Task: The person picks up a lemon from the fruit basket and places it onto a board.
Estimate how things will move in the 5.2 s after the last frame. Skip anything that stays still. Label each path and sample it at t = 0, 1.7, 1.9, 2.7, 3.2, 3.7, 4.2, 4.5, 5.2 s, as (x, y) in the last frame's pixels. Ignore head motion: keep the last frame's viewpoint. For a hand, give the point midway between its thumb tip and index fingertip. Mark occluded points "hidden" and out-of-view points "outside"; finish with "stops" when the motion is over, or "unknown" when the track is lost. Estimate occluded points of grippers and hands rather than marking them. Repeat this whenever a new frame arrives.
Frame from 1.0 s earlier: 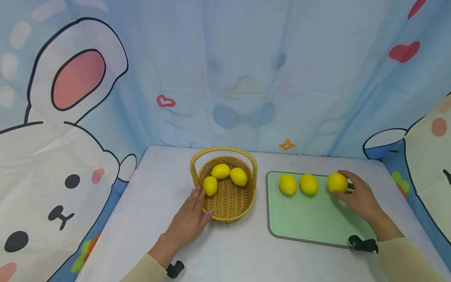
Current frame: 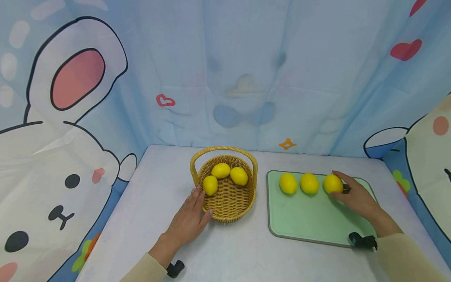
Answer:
right hand: (340, 180) (341, 178) (342, 178) (347, 172) (332, 169) (297, 175) (244, 181) (229, 178) (222, 181)

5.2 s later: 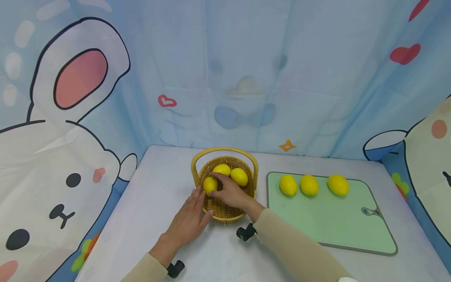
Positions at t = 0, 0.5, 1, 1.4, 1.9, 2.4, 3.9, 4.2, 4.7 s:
yellow lemon: (210, 186) (210, 193) (210, 195) (211, 196) (214, 188) (219, 185) (259, 191) (277, 194) (294, 205)
right hand: (222, 181) (222, 189) (221, 191) (221, 192) (225, 185) (231, 182) (268, 190) (286, 191) (303, 200)

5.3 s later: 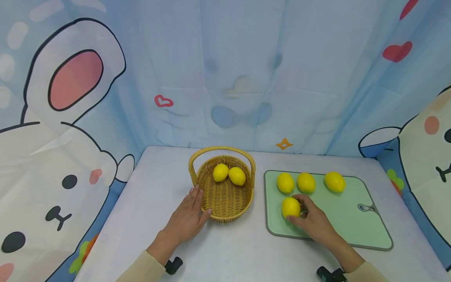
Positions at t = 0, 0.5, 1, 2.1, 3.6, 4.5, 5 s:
yellow lemon: (221, 172) (221, 172) (221, 172) (221, 172) (221, 172) (218, 171) (210, 180)
right hand: (299, 204) (300, 202) (300, 202) (304, 196) (235, 174) (226, 167) (223, 175)

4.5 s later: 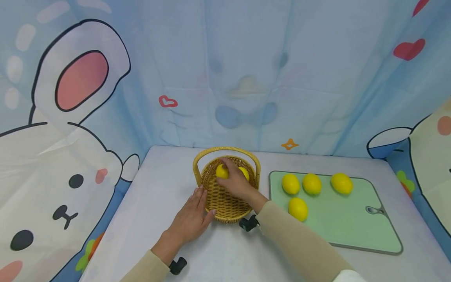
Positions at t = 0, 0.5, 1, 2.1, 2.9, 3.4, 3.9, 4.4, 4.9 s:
yellow lemon: (222, 172) (214, 180) (213, 187) (217, 181) (221, 185) (226, 187) (237, 189) (259, 191) (289, 187)
right hand: (231, 168) (228, 176) (224, 184) (228, 179) (232, 184) (237, 185) (248, 187) (269, 189) (299, 185)

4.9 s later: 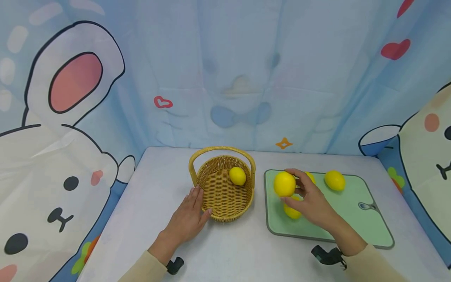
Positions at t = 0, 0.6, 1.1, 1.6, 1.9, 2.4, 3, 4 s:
yellow lemon: (284, 185) (313, 188) (318, 195) (317, 204) stops
right hand: (293, 183) (321, 185) (327, 190) (324, 199) (323, 201) (322, 200) (324, 198) (286, 187)

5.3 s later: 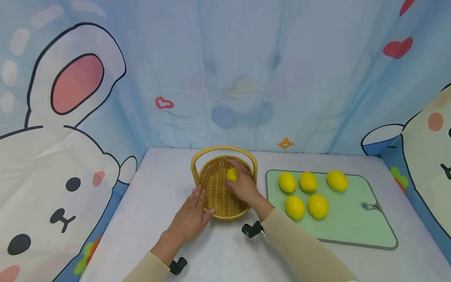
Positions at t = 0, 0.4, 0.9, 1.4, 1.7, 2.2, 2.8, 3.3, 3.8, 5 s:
yellow lemon: (233, 175) (225, 180) (220, 184) (218, 186) (218, 185) (217, 181) (220, 182) (228, 186) (242, 188) (341, 192)
right hand: (239, 169) (235, 175) (230, 181) (229, 183) (228, 182) (228, 179) (231, 181) (239, 185) (253, 187) (347, 187)

